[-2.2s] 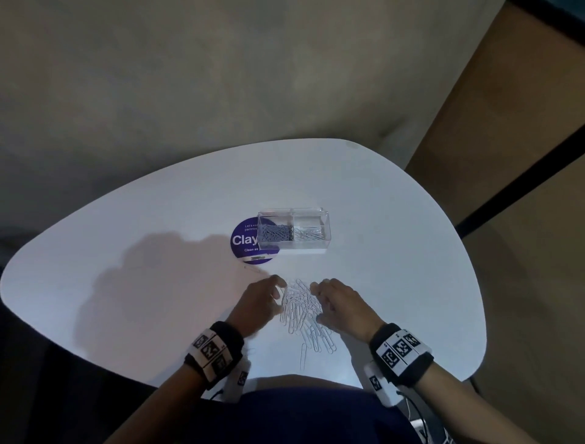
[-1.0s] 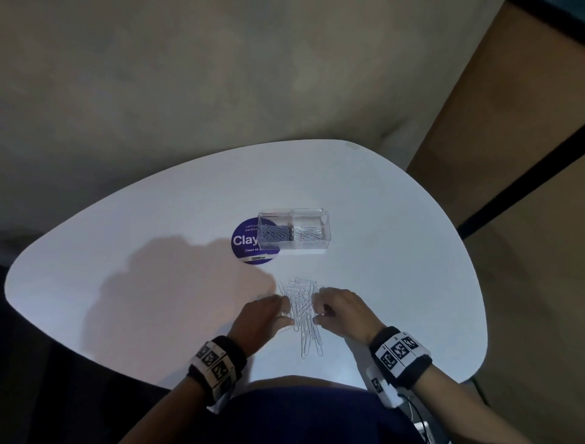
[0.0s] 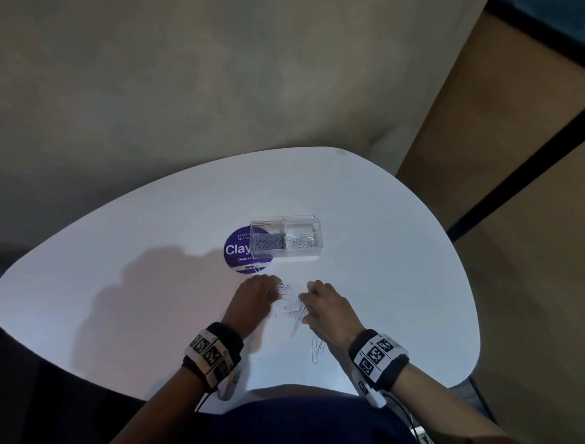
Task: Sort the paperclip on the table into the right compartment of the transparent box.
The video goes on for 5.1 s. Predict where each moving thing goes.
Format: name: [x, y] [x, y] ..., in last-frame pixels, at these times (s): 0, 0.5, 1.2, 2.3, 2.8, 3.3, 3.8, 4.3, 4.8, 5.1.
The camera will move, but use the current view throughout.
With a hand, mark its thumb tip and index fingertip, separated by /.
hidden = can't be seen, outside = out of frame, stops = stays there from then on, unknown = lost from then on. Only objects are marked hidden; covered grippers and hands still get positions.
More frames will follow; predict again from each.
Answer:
bunch of white paperclips: [282, 290] [273, 280] [289, 244] hidden hidden hidden hidden hidden hidden hidden
bunch of white paperclips: [301, 308] [311, 283] hidden hidden hidden hidden hidden hidden hidden hidden
bunch of white paperclips: hidden hidden hidden hidden hidden [289, 280] [296, 228] [308, 229] hidden hidden
bunch of white paperclips: hidden hidden hidden hidden hidden [315, 270] [309, 224] hidden hidden hidden
left hand: [277, 294]/[279, 294] [274, 288]/[271, 285] [290, 253]/[286, 251] [260, 305]/[260, 273] [287, 318]/[289, 301] [286, 291]/[277, 293] [295, 236]/[283, 238] [302, 237]/[308, 231] [253, 308]/[237, 302] [278, 324]/[282, 301]
right hand: [304, 321]/[304, 301] [310, 294]/[308, 287] [311, 233]/[299, 225] [298, 321]/[300, 304] [299, 318]/[300, 303] [319, 279]/[322, 282] [324, 237]/[317, 239] [332, 256]/[327, 258] [299, 319]/[306, 298] [311, 359]/[304, 315]

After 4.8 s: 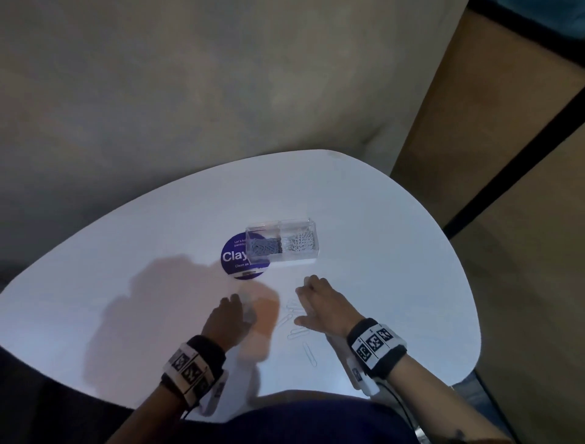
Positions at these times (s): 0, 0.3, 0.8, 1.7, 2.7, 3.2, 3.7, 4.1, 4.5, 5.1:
bunch of white paperclips: hidden hidden hidden [298, 304] [292, 236] hidden hidden hidden hidden hidden
left hand: [252, 314]/[236, 309] [277, 329]/[280, 305] [295, 351]/[279, 307] [288, 308]/[289, 304] [278, 243]/[271, 247] [297, 264]/[289, 249] [279, 328]/[273, 324] [276, 334]/[275, 328] [277, 313]/[281, 303] [284, 318]/[282, 315]
right hand: [298, 323]/[305, 302] [312, 363]/[303, 319] [310, 316]/[309, 299] [308, 315]/[310, 313] [311, 239]/[301, 232] [320, 318]/[326, 308] [325, 316]/[321, 315] [321, 318]/[320, 318] [312, 312]/[305, 311] [301, 315]/[302, 312]

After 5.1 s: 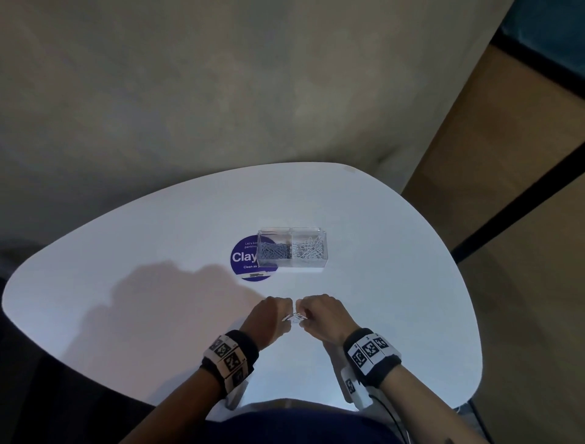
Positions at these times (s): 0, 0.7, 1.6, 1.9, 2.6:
bunch of white paperclips: [294, 317] [308, 239] hidden hidden hidden
left hand: [287, 323]/[286, 319] [302, 242]/[301, 239] [257, 226]/[260, 233] [267, 230]/[266, 225] [253, 253]/[263, 241]
right hand: [304, 322]/[305, 319] [325, 249]/[318, 245] [319, 236]/[323, 227] [317, 248]/[321, 228] [327, 261]/[318, 248]

